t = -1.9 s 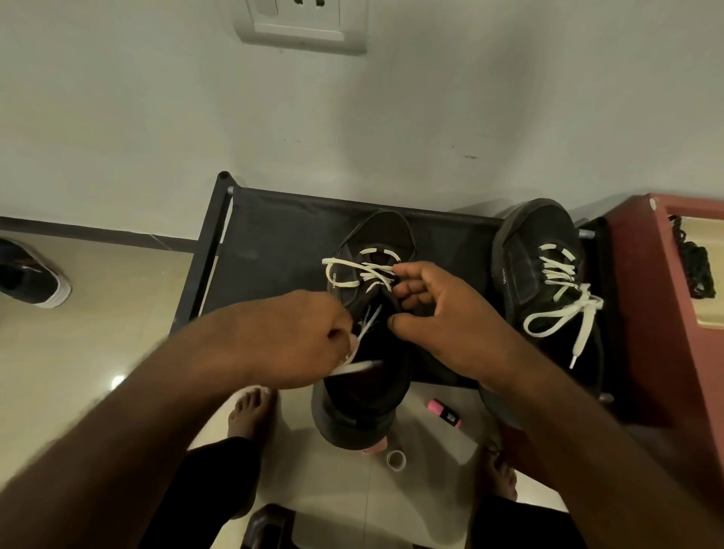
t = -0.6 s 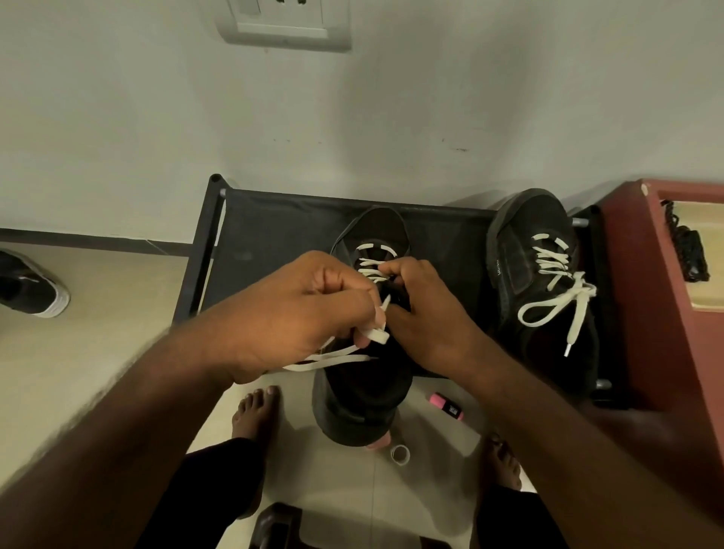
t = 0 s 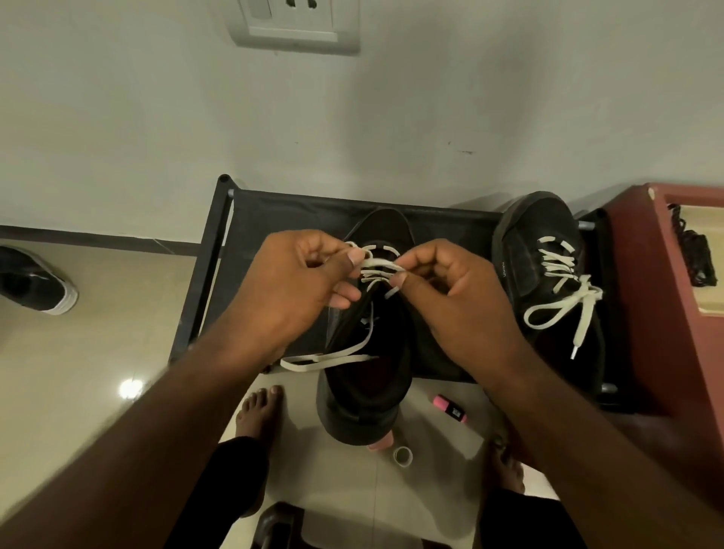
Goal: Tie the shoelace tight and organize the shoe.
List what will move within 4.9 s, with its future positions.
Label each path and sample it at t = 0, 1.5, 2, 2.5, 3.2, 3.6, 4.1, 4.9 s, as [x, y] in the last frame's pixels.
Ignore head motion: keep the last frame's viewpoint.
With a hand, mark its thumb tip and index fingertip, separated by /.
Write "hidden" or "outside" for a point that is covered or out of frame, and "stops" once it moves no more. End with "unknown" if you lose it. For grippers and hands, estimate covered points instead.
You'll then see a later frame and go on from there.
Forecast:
left hand: [355, 249]/[360, 258] [377, 304]/[374, 295] [348, 297]/[357, 293] [356, 301]/[361, 296] [354, 291]/[362, 302] [334, 257]/[345, 267] [346, 260]/[357, 269] [346, 297]/[345, 318]
right hand: [396, 275]/[393, 268] [395, 276]/[387, 275] [371, 286]/[372, 290] [364, 297]/[366, 304] [361, 298]/[362, 298] [363, 300]/[364, 302] stops

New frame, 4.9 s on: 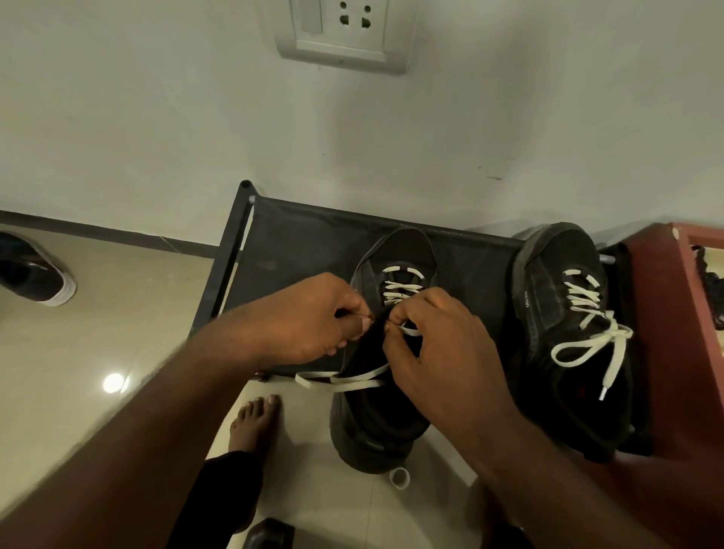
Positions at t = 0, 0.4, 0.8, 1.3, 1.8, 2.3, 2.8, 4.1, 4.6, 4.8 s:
black sneaker: [379, 349] [377, 349] [378, 350] [379, 350] [380, 350] [380, 349] [385, 348] [387, 356] [375, 400] [375, 400]
white shoelace: [398, 292] [395, 291] [395, 293] [395, 292] [396, 294] [393, 294] [396, 298] [397, 305] [400, 310] [408, 311]
left hand: [370, 318]/[370, 340] [354, 273]/[364, 301] [354, 245]/[359, 270] [376, 289]/[368, 316] [378, 278]/[352, 300] [371, 252]/[353, 281] [393, 295]/[379, 304] [325, 262]/[350, 258] [381, 271]/[400, 268] [399, 278]/[416, 278]
right hand: [386, 327]/[387, 326] [387, 325]/[384, 326] [385, 324]/[383, 327] [391, 326]/[381, 320] [390, 333]/[380, 319] [391, 337]/[382, 314] [394, 335]/[404, 298] [407, 328]/[407, 330] [364, 379]/[358, 369] [372, 387]/[362, 363]

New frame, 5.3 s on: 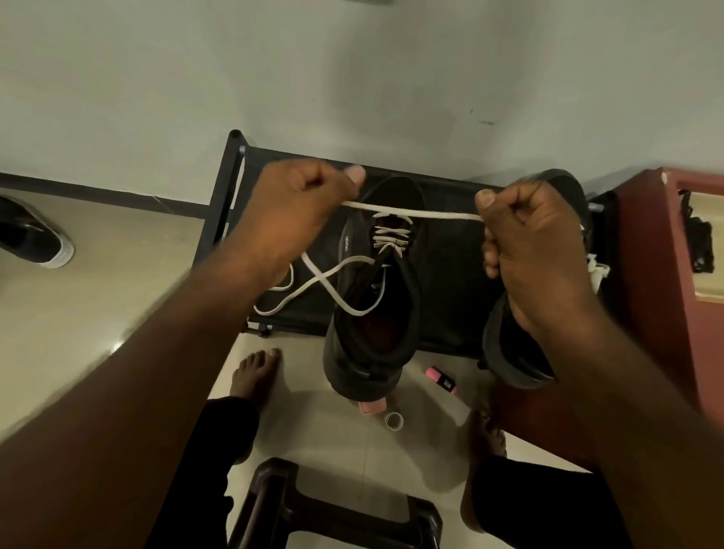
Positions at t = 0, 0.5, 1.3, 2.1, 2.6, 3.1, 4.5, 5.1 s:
black sneaker: [377, 292] [377, 292] [379, 289] [385, 294] [391, 309] [397, 313] [393, 303] [397, 308]
left hand: [352, 166]/[355, 190] [269, 160]/[280, 172] [380, 207]/[384, 216] [392, 230]/[410, 218] [415, 252]/[412, 254] [420, 258]/[415, 257] [408, 253]/[410, 253] [418, 253]/[413, 254]
right hand: [488, 191]/[493, 206] [493, 199]/[490, 186] [397, 288]/[398, 260] [425, 283]/[417, 261] [424, 283]/[415, 262] [424, 283]/[413, 267] [423, 286]/[411, 271] [424, 284]/[411, 263]

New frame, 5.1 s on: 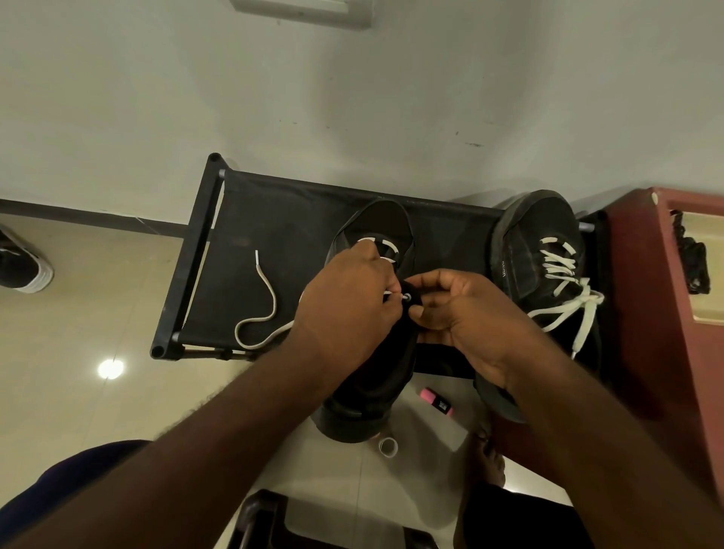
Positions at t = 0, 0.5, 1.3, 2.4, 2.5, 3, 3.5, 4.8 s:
black sneaker: [385, 340] [380, 336] [368, 328] stops
white shoelace: [387, 255] [387, 253] [411, 285] [380, 273] [377, 274] [387, 272] [385, 269] [376, 261]
left hand: [406, 282]/[401, 282] [399, 284]/[402, 274] [398, 292]/[407, 265] [387, 291]/[401, 272] [384, 291]/[401, 273] [355, 253]/[389, 247] [364, 264]/[394, 255] [377, 274]/[361, 294]
right hand: [412, 314]/[399, 291] [404, 306]/[395, 295] [507, 212]/[506, 211] [406, 282]/[399, 287] [397, 288]/[390, 296] [459, 235]/[445, 239] [398, 286]/[384, 264] [394, 276]/[393, 288]

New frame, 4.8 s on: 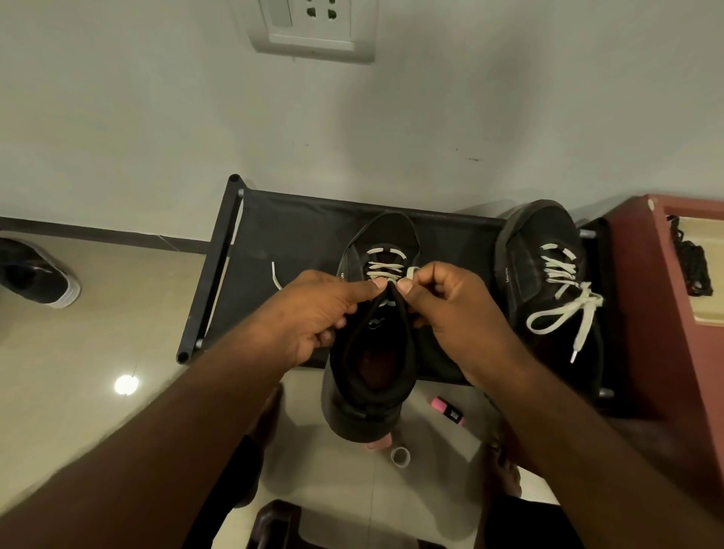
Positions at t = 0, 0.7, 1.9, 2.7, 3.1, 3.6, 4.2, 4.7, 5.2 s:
white shoelace: [385, 269] [393, 269] [403, 256] [395, 269] [394, 272] [377, 275] [383, 279] [387, 270] [393, 279]
left hand: [385, 282]/[371, 301] [377, 264]/[380, 269] [411, 285]/[414, 296] [392, 269]/[397, 262] [405, 286]/[400, 231] [239, 194]/[285, 205] [320, 300]/[351, 257] [386, 265]/[362, 291] [383, 241]/[377, 268]
right hand: [401, 283]/[400, 295] [402, 282]/[407, 292] [408, 269]/[403, 263] [410, 267]/[404, 254] [411, 266]/[408, 257] [401, 278]/[424, 274] [407, 287]/[381, 273] [405, 296]/[391, 280] [416, 290]/[414, 299]

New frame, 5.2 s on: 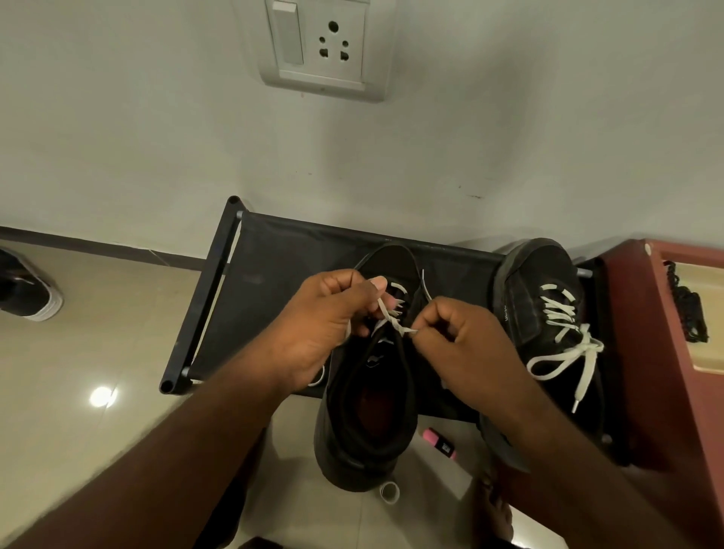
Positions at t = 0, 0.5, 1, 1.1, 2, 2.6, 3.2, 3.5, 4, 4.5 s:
white shoelace: [394, 319] [383, 315] [382, 317] [382, 317] [381, 313] [384, 333] [393, 313] [358, 322] [385, 322] [391, 314]
left hand: [384, 280]/[379, 308] [366, 272]/[362, 292] [365, 286]/[357, 290] [376, 287]/[369, 299] [363, 354]/[363, 293] [364, 370]/[354, 342] [373, 290]/[378, 262] [341, 280]/[347, 260] [374, 360]/[363, 364] [377, 311]/[376, 317]
right hand: [416, 329]/[414, 339] [403, 321]/[404, 331] [401, 326]/[399, 324] [387, 336]/[386, 319] [385, 360]/[380, 300] [413, 370]/[416, 371] [434, 299]/[422, 277] [370, 316]/[350, 307] [403, 298]/[384, 299] [405, 301]/[389, 306]

